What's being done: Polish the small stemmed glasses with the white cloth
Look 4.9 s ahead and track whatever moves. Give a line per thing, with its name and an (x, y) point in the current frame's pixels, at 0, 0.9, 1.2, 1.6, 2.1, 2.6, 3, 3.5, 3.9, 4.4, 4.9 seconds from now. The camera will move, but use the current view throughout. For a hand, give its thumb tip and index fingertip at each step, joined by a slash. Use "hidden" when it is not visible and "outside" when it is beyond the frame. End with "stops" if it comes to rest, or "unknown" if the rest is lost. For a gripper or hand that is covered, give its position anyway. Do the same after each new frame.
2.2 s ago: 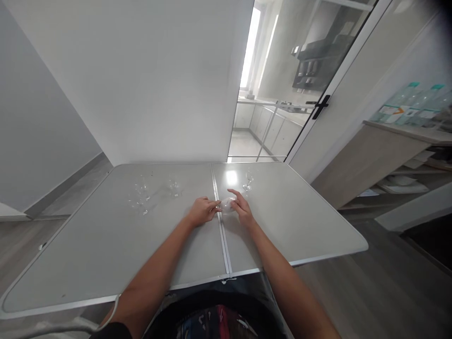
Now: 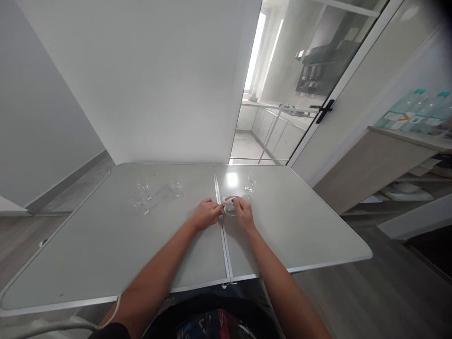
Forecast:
white cloth: (231, 204) (224, 212) (224, 214) (220, 219) (221, 215) (222, 217) (224, 209) (230, 199) stops
small clear stemmed glass: (227, 207) (220, 192) (223, 194) (218, 200) (215, 199) (214, 199) (212, 196) (209, 192) (214, 193) stops
left hand: (223, 212)/(221, 213) (221, 200)/(219, 209) (222, 201)/(225, 203) (212, 192)/(221, 191) (211, 195)/(217, 190) (211, 196)/(217, 190) (212, 196)/(213, 187) (211, 193)/(204, 186) (216, 195)/(211, 188) stops
right hand: (235, 198)/(227, 201) (225, 204)/(223, 201) (223, 206)/(224, 204) (220, 211)/(217, 209) (221, 210)/(220, 204) (221, 209)/(220, 207) (221, 208)/(225, 209) (233, 197)/(235, 194) (233, 199)/(233, 190) (232, 200)/(231, 195) (235, 201)/(233, 195)

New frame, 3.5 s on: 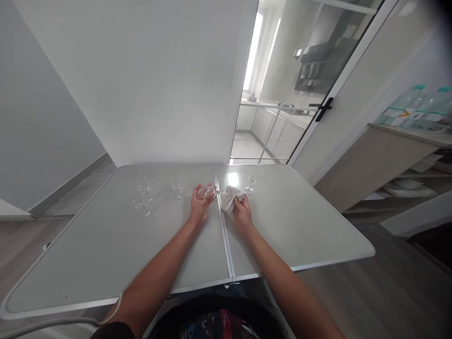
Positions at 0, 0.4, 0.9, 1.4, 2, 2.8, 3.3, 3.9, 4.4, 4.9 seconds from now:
white cloth: (231, 200) (233, 199) (230, 201) (232, 203) (231, 203) (276, 203) (273, 201) (275, 204) (217, 189) (196, 200)
small clear stemmed glass: (210, 192) (214, 193) (214, 193) (213, 192) (220, 199) (279, 182) (270, 182) stops
left hand: (212, 194)/(205, 187) (217, 196)/(212, 189) (217, 196)/(213, 188) (215, 194)/(211, 188) (225, 206)/(221, 192) (218, 196)/(223, 199) (219, 197)/(224, 200) (220, 197)/(225, 202) (204, 190)/(210, 193) (190, 188)/(197, 186)
right hand: (234, 197)/(235, 194) (233, 199)/(234, 190) (233, 200)/(232, 195) (235, 201)/(233, 195) (230, 204)/(229, 199) (272, 188)/(272, 191) (266, 187)/(267, 188) (268, 190)/(272, 191) (210, 185)/(210, 182) (187, 183)/(189, 184)

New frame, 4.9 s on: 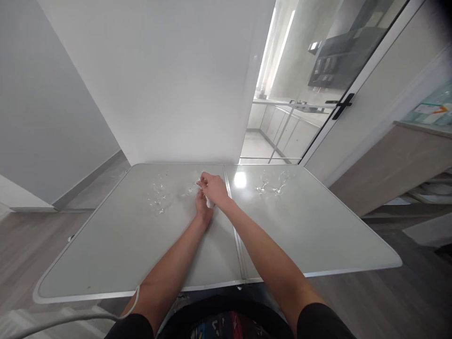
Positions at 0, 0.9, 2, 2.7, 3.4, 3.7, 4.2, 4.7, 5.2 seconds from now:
white cloth: (208, 199) (234, 200) (226, 194) (226, 194) (226, 199) (230, 191) (243, 193) (242, 198) (237, 192)
small clear stemmed glass: (192, 188) (212, 189) (219, 192) (220, 192) (218, 191) (223, 190) (233, 194) (236, 205) (230, 191)
left hand: (202, 186)/(209, 185) (208, 186)/(210, 182) (215, 187)/(219, 187) (215, 187)/(218, 186) (213, 187)/(216, 183) (216, 188)/(220, 187) (224, 197)/(229, 189) (235, 209)/(240, 212) (232, 197)/(235, 202)
right hand: (200, 182)/(201, 183) (242, 187)/(237, 189) (228, 204)/(226, 184) (230, 202)/(228, 183) (229, 198)/(230, 183) (234, 197)/(233, 184) (249, 188)/(248, 182) (249, 188)/(247, 183) (244, 186)/(236, 190)

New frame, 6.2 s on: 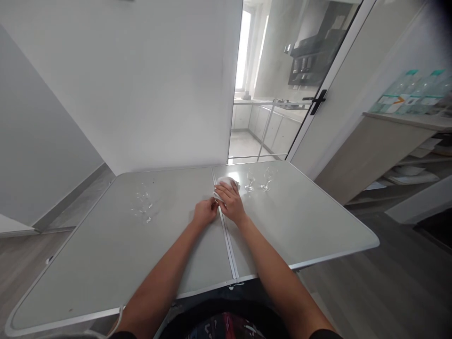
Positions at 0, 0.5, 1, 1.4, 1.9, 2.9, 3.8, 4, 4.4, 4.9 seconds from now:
white cloth: (226, 186) (231, 194) (221, 198) (218, 196) (215, 208) (214, 204) (216, 200) (219, 205) (214, 200) (220, 194)
small clear stemmed glass: (222, 192) (226, 198) (214, 192) (214, 191) (207, 194) (206, 193) (207, 194) (207, 194) (201, 193) (199, 199)
left hand: (218, 207)/(215, 209) (223, 207)/(222, 210) (215, 198)/(215, 207) (213, 199)/(216, 205) (206, 192)/(207, 188) (204, 193)/(205, 186) (210, 195)/(208, 186) (213, 196)/(208, 187) (205, 192)/(197, 185) (213, 196)/(209, 193)
right hand: (219, 200)/(211, 194) (235, 187)/(228, 191) (226, 190)/(218, 193) (216, 202)/(214, 197) (214, 201)/(212, 203) (212, 202)/(212, 202) (211, 204)/(212, 201) (220, 192)/(218, 196) (219, 194)/(215, 194) (223, 191)/(220, 190)

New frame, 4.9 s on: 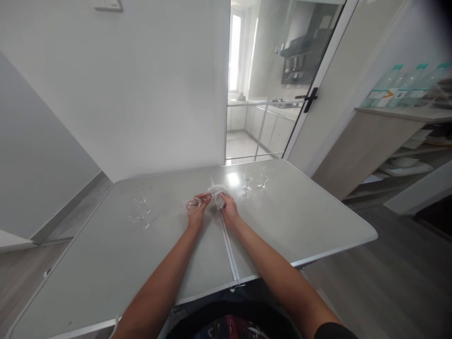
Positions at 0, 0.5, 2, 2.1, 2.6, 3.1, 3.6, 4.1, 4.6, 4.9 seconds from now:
white cloth: (218, 196) (215, 195) (216, 195) (215, 199) (219, 205) (218, 218) (227, 210) (246, 208) (263, 206) (265, 206)
small clear stemmed glass: (197, 202) (198, 203) (196, 202) (196, 202) (194, 194) (206, 198) (227, 188) (248, 187) (269, 189) (271, 188)
left hand: (211, 199)/(207, 196) (210, 198)/(206, 196) (208, 198)/(204, 196) (209, 198)/(205, 196) (207, 197)/(206, 198) (213, 199)/(211, 193) (216, 201)/(216, 193) (216, 200)/(218, 200) stops
right hand: (220, 193)/(217, 192) (218, 195)/(214, 193) (218, 197)/(215, 196) (218, 197)/(215, 197) (223, 197)/(219, 195) (212, 205)/(208, 200) (225, 194)/(224, 197) (248, 198)/(248, 199) (269, 195)/(270, 195) (272, 195)/(275, 194)

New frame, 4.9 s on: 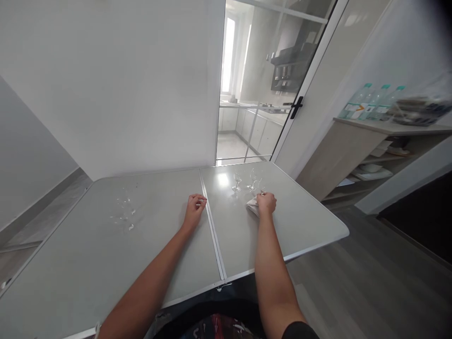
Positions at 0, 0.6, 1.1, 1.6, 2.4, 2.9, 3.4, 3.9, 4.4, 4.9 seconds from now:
white cloth: (253, 206) (250, 214) (141, 239) (192, 203) (217, 204) (216, 195) (209, 194) (210, 198) (209, 200) (208, 194)
small clear stemmed glass: (122, 221) (122, 221) (120, 221) (183, 184) (190, 197) (197, 199) (200, 199) (196, 199) stops
left hand: (205, 200)/(207, 201) (206, 200)/(207, 201) (191, 196)/(195, 200) unknown
right hand: (259, 196)/(262, 194) (250, 201)/(255, 201) (125, 224)/(119, 214) (190, 189)/(190, 191) (219, 193)/(219, 195) (224, 186)/(227, 188) (215, 194)/(214, 191) (217, 192)/(217, 191) (213, 196)/(213, 195) (210, 198)/(213, 189)

